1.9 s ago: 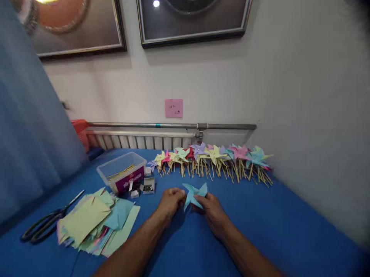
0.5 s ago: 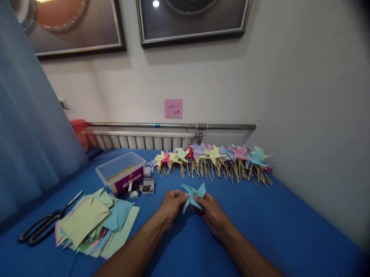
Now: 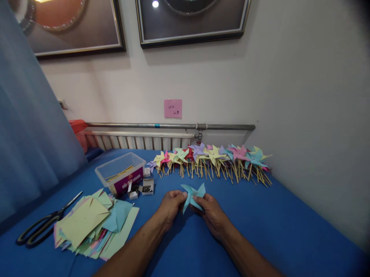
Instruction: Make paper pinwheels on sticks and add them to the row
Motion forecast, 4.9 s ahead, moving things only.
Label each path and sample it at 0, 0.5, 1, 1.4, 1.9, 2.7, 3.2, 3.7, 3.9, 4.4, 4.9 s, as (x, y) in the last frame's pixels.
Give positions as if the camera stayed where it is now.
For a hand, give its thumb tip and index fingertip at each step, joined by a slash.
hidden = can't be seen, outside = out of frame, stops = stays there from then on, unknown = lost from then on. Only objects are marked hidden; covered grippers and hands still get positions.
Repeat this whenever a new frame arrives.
left hand: (190, 191)/(183, 202) (194, 200)/(186, 201) (192, 200)/(184, 200) (188, 198)/(183, 199) (184, 196)/(179, 196) (185, 197)/(181, 197) (186, 197)/(181, 196) (186, 197)/(182, 196) (188, 199)/(184, 199) (189, 200)/(186, 200) (189, 196)/(185, 204)
right hand: (191, 194)/(190, 194) (188, 197)/(187, 196) (188, 197)/(185, 196) (191, 193)/(189, 196) (191, 195)/(188, 197) (189, 196)/(193, 202) (189, 195)/(192, 203) (190, 194)/(190, 198) (187, 199)/(187, 193) (187, 200)/(186, 195) (189, 198)/(191, 196)

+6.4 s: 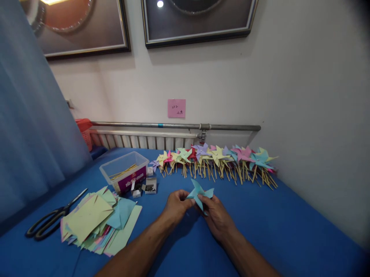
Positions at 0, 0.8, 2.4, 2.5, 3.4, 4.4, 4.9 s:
thin wooden stick: hidden hidden hidden hidden (132, 158) (188, 193) (191, 199)
left hand: (195, 200)/(191, 201) (195, 201)/(191, 203) (133, 166)/(130, 168) (134, 176)/(130, 175) (129, 161)/(127, 163) (183, 197)/(186, 201) (187, 201)/(189, 206)

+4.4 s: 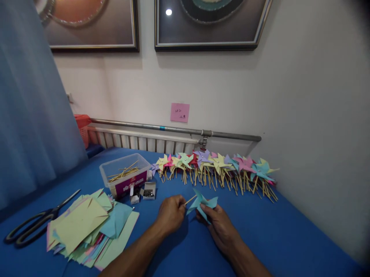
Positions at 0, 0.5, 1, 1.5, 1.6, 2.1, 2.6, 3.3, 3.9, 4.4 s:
thin wooden stick: (188, 201) (192, 208) (193, 208) stops
left hand: (183, 205)/(186, 209) (188, 210)/(190, 216) (189, 210)/(189, 218) (188, 210)/(190, 217) (188, 210)/(190, 217) (189, 210)/(191, 217) (190, 211)/(191, 217) stops

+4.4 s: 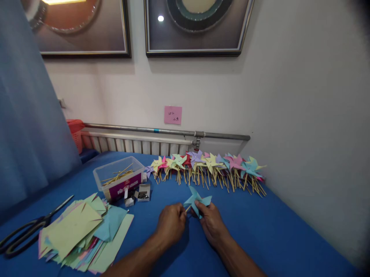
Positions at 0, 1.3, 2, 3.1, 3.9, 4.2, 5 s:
light blue paper pinwheel: (196, 200) (196, 199) (198, 198) (189, 183) stops
left hand: (184, 213)/(185, 217) (184, 212)/(185, 217) (183, 213)/(186, 217) (188, 208)/(183, 213) (193, 205)/(185, 213) stops
right hand: (194, 199)/(196, 201) (193, 198)/(196, 200) (196, 196)/(199, 197) (189, 200)/(189, 208) (187, 204)/(186, 211) stops

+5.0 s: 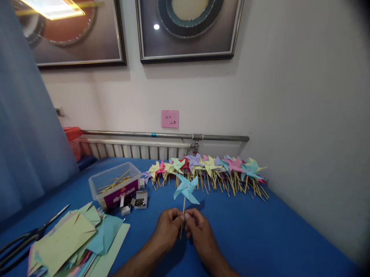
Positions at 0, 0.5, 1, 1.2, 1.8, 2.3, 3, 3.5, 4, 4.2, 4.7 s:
light blue paper pinwheel: (186, 188) (186, 187) (185, 186) (184, 186) (185, 186) (176, 182) (176, 183) (175, 184) (180, 182) (199, 172) (208, 162)
thin wooden stick: (183, 212) (182, 212) (182, 210) (182, 209) (182, 210) (178, 206) (178, 207) (178, 208) (184, 206) (203, 193) (209, 179)
left hand: (189, 213)/(183, 222) (188, 213)/(181, 221) (188, 212)/(179, 219) (188, 212)/(179, 220) (187, 213)/(180, 220) (182, 207)/(179, 215) (182, 208)/(179, 216) (182, 208)/(179, 216) (186, 212)/(182, 220) (186, 218)/(185, 224) (186, 223)/(188, 228)
right hand: (184, 212)/(183, 218) (184, 211)/(183, 219) (184, 210)/(183, 221) (184, 210)/(183, 221) (184, 210)/(183, 222) (183, 214)/(182, 223) (180, 227)/(181, 231) (182, 228)/(182, 232) (189, 222)/(188, 227) (204, 203)/(204, 208) (209, 186)/(210, 189)

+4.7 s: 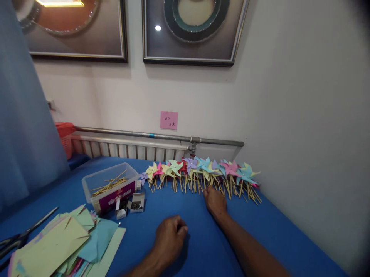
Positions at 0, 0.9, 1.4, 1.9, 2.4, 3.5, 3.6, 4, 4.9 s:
pale yellow paper square: (54, 245) (54, 245) (54, 245) (54, 245) (55, 243) (178, 206) (179, 210) (179, 215) (183, 215)
left hand: (184, 227)/(186, 232) (174, 215)/(177, 222) (172, 219)/(175, 225) (51, 270)/(52, 255) (56, 261)/(59, 260) (168, 194)/(165, 201) (169, 198)/(165, 205) (175, 204)/(169, 208) (176, 207)/(170, 208)
right hand: (205, 189)/(206, 192) (178, 215)/(179, 226) (178, 218)/(179, 227) (176, 218)/(178, 230) (177, 218)/(179, 230) (197, 206)/(176, 204) (193, 206)/(178, 202) (184, 207)/(179, 207) (181, 211)/(179, 209)

